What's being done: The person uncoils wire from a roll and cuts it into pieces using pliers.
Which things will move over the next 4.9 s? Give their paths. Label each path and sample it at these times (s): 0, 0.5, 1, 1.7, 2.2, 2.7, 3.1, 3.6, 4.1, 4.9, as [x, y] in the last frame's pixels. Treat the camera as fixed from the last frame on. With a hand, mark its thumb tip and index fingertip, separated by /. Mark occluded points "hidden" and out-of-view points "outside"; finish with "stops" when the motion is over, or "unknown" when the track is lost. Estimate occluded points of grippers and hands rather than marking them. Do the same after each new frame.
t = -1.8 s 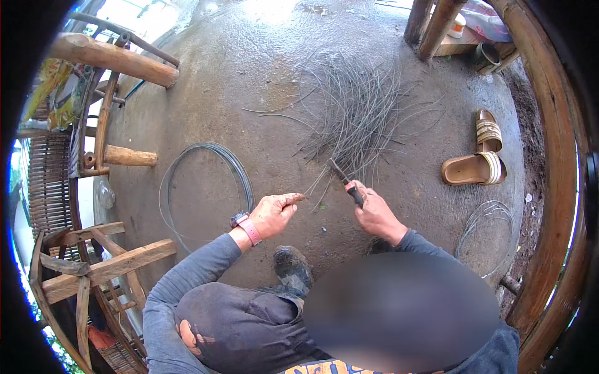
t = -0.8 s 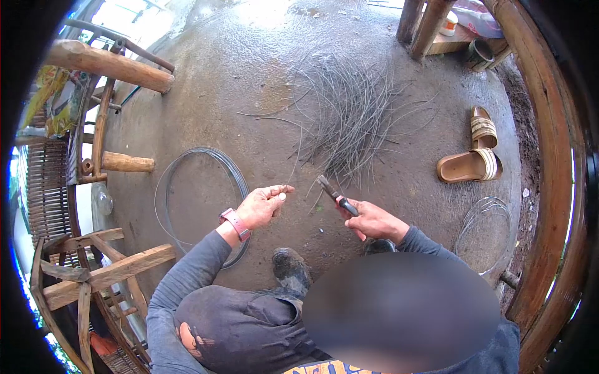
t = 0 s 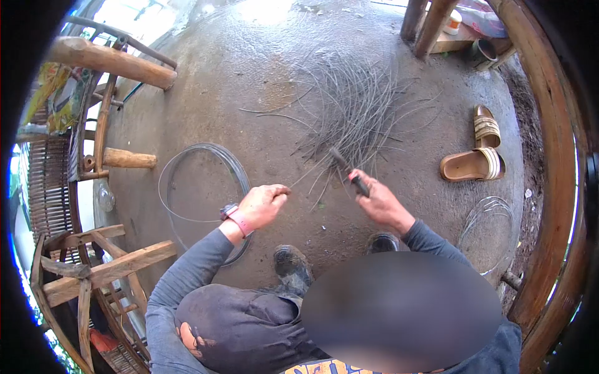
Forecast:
pliers with red and black handles: [350, 172] [324, 194] [322, 203] [332, 194] [333, 201] [344, 187] [342, 187] [338, 183] [351, 177] [351, 175]
coil of gray wire with a loose end: [206, 202] [211, 198] [208, 199] [210, 194] [212, 185] [208, 186] [205, 192] [198, 200] [194, 203] [198, 207]
left hand: [283, 197]/[287, 190] [295, 201]/[298, 198] [299, 198]/[300, 195] [309, 196]/[310, 193] [317, 192]/[315, 194] [327, 180]/[329, 178] [306, 182]/[311, 179] [299, 187]/[304, 183] [238, 191]/[242, 185] [42, 208]/[44, 199]
right hand: [359, 198]/[356, 173] [339, 221]/[330, 190] [335, 229]/[327, 195] [340, 222]/[336, 188] [342, 224]/[337, 210] [354, 210]/[351, 200] [350, 216]/[336, 194] [354, 206]/[348, 170] [356, 206]/[351, 186] [357, 200]/[345, 179]

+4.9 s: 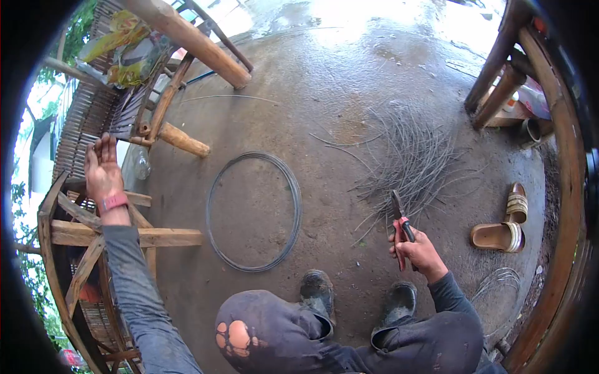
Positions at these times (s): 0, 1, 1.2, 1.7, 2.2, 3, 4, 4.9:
pliers with red and black handles: [402, 224] [397, 235] [398, 236] [402, 234] [391, 244] [392, 241] [378, 250] [386, 239]
coil of gray wire with a loose end: [253, 212] [268, 214] [268, 211] stops
left hand: [87, 150]/[93, 143] [370, 129]/[372, 132] [397, 208]/[393, 207] [379, 223]/[383, 227] [371, 238]/[375, 243] [371, 248]/[369, 251] [366, 247]/[365, 252] [363, 239]/[367, 241]
right hand: [401, 247]/[394, 226] [386, 243]/[386, 237] [386, 243]/[386, 238] [394, 247]/[392, 236] [400, 268]/[391, 244] [403, 264]/[396, 238] [385, 271]/[380, 244] [390, 260]/[386, 246]

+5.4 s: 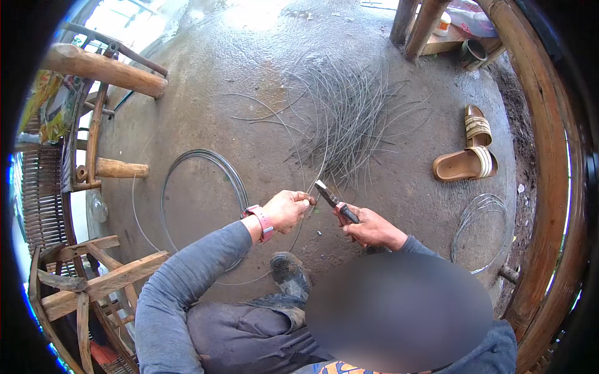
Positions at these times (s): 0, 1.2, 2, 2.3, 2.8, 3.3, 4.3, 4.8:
pliers with red and black handles: [337, 203] [341, 204] [321, 225] [320, 226] [334, 201] [332, 203] [327, 213] [339, 198]
coil of gray wire with a loose end: [205, 209] [207, 212] [195, 220] [196, 218] [201, 214] stops
left hand: [308, 204]/[316, 205] [286, 175]/[296, 175] [226, 105]/[241, 103] [217, 105]/[229, 100] [302, 180]/[304, 181] [311, 215]/[316, 215] [307, 220]/[315, 223] [317, 204]/[321, 205]
right hand: [346, 228]/[336, 216] [355, 231]/[344, 219] [342, 256]/[320, 233] [339, 256]/[316, 236] [347, 225]/[336, 201] [348, 225]/[336, 200] [345, 234]/[332, 208] [350, 222]/[345, 212]

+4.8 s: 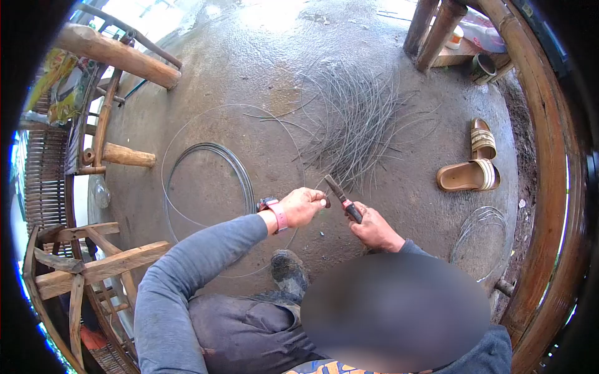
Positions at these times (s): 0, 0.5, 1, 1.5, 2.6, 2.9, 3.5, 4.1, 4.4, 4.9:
pliers with red and black handles: [344, 200] [349, 200] [349, 197] [339, 200] [345, 193] [416, 149] [342, 202] [338, 200] [341, 201] [346, 199]
left hand: [323, 204]/[326, 206] [315, 194]/[321, 197] [321, 193]/[326, 196] [298, 203]/[310, 194] [312, 204]/[309, 189] [299, 210]/[300, 205] [304, 195]/[304, 194] [315, 203]/[313, 200] [318, 202]/[317, 199] [318, 196]/[317, 193]
right hand: [354, 224]/[350, 214] [355, 226]/[344, 209] [358, 225]/[347, 203] [351, 225]/[349, 222] [359, 218]/[350, 193] [411, 173]/[416, 151] [347, 227]/[343, 197] [349, 224]/[342, 200] [351, 224]/[346, 209] [352, 225]/[343, 207]

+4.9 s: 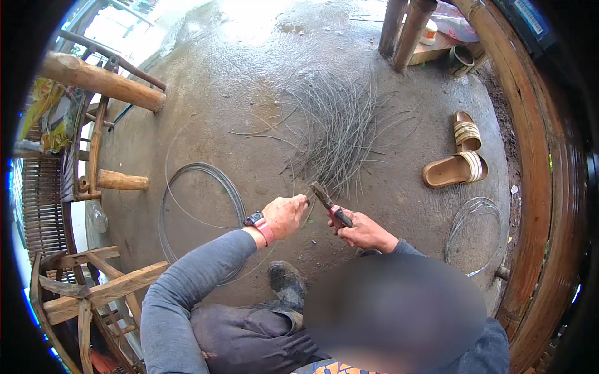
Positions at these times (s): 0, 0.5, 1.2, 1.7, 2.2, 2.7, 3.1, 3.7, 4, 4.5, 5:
pliers with red and black handles: [332, 207] [335, 201] [324, 212] [377, 159] [342, 195] [318, 210] [320, 209] [321, 209] [325, 207] [326, 210] [322, 212]
left hand: [304, 207]/[304, 204] [303, 207]/[305, 205] [299, 204]/[299, 207] [279, 208]/[282, 204] [275, 202]/[278, 199] [294, 211]/[295, 208] [296, 211]/[297, 206] [304, 206]/[301, 207] [309, 204]/[305, 205] [293, 195]/[296, 191] [297, 197]/[295, 198]
right hand: [340, 232]/[330, 215] [348, 220]/[340, 197] [338, 235]/[325, 208] [380, 182]/[376, 162] [348, 221]/[343, 194] [327, 234]/[323, 204] [326, 234]/[323, 204] [330, 233]/[322, 213] [330, 230]/[333, 223] [332, 234]/[327, 220] [330, 235]/[324, 211]

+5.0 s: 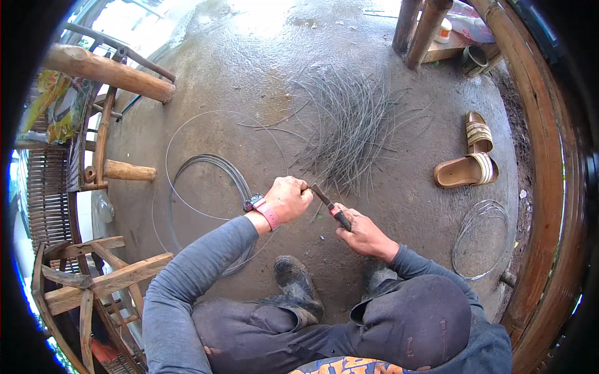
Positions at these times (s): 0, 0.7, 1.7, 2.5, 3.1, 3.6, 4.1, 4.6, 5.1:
pliers with red and black handles: [332, 208] [396, 153] [325, 205] [335, 197] [348, 192] [343, 197] [338, 198] [353, 193] [346, 201]
left hand: [308, 192]/[306, 193] [276, 190]/[281, 186] [311, 201]/[309, 200] [303, 193]/[305, 187] [175, 107]/[179, 99] [178, 120]/[193, 112] [262, 138]/[276, 140] [331, 237]/[334, 235] [295, 224]/[302, 224]
right hand: [340, 232]/[334, 207] [392, 174]/[391, 163] [329, 231]/[328, 205] [339, 222]/[336, 207] [347, 218]/[343, 200] [339, 215]/[334, 198] [335, 223]/[329, 208] [342, 206]/[342, 197] [358, 228]/[347, 207]

